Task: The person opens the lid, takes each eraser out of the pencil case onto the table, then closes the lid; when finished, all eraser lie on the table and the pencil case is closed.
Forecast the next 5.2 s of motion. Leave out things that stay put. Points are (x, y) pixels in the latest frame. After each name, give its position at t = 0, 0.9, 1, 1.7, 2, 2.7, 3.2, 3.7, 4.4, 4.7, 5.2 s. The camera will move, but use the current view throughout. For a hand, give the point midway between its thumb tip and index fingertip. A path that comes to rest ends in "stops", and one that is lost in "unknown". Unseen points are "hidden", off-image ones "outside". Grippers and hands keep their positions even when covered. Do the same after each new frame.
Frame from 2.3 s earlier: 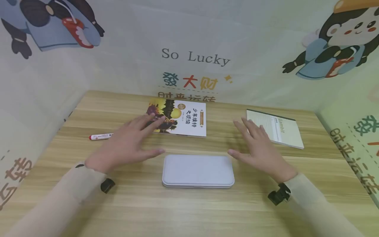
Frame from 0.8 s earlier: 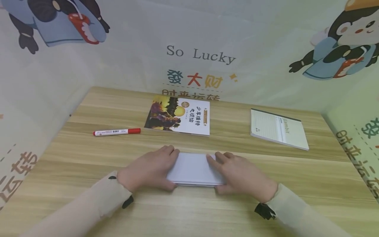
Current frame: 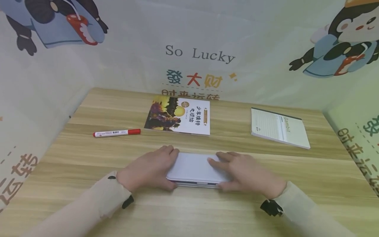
white pencil case lid: (197, 167) (201, 167) (201, 166) (203, 150) (203, 145) (202, 140) stops
left hand: (173, 167) (171, 168) (171, 167) (169, 164) (171, 162) stops
right hand: (207, 169) (221, 170) (223, 168) (228, 150) (227, 141) (225, 137) (223, 143) (224, 146) (216, 159) (215, 161) (213, 160)

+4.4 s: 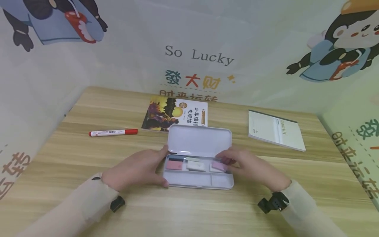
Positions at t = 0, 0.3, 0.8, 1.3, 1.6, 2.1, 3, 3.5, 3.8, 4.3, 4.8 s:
lilac-pink eraser: (219, 166) (219, 166) (219, 165) (231, 156) (241, 158) (246, 155) stops
right hand: (213, 160) (212, 162) (210, 161) (223, 153) (231, 156) (236, 152) (239, 149) (219, 158) (211, 163) (209, 162) (208, 166)

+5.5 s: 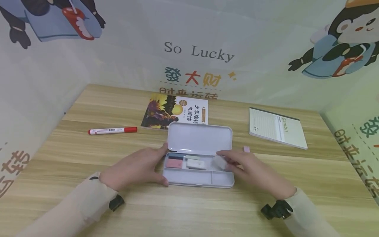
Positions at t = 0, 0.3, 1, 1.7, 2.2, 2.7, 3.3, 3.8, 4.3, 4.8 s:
small white eraser: (220, 162) (238, 155) (261, 154) stops
white eraser with small mark: (196, 164) (196, 164) (196, 164) (196, 164) (196, 164) (196, 164) (196, 164) (196, 164) (195, 164) (205, 161)
right hand: (215, 158) (232, 151) (252, 151) (255, 153) (255, 153) (242, 147) (198, 159) (189, 160) (189, 161) (199, 156)

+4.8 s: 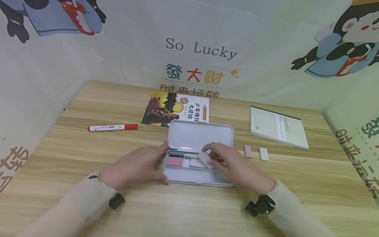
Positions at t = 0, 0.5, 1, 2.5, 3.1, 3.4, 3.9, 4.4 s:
white eraser with small mark: (205, 159) (235, 158) (270, 159) (278, 156) stops
right hand: (200, 154) (228, 152) (261, 152) (270, 149) (211, 156) (198, 159) (193, 159) (190, 161)

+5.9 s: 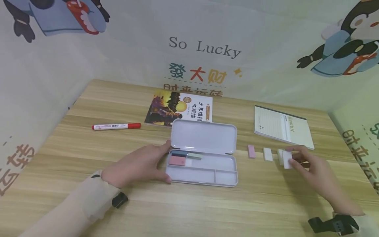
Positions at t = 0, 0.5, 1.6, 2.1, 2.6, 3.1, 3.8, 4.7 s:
plain white eraser: (287, 159) (298, 161) stops
pale green eraser: (194, 156) (194, 156) (194, 156) (194, 156) (194, 156) (193, 155) (193, 156) (247, 162)
right hand: (276, 153) (286, 155) (275, 146) (217, 150) (193, 155) (189, 155) (188, 154) (239, 158)

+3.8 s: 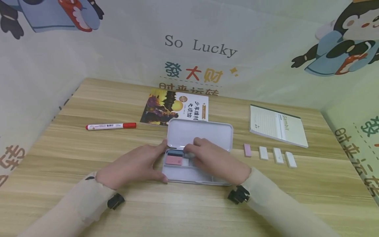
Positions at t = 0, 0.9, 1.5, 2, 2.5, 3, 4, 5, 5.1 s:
pale green eraser: (189, 155) (243, 161) (251, 168) (250, 167) (250, 168) hidden hidden hidden hidden
dark blue eraser: (175, 153) (175, 153) (175, 153) (175, 153) (175, 153) (175, 153) (173, 153) (183, 151) (186, 149)
right hand: (185, 153) (236, 157) (243, 162) (240, 162) (241, 157) (207, 153) (169, 152) (179, 149) (183, 147)

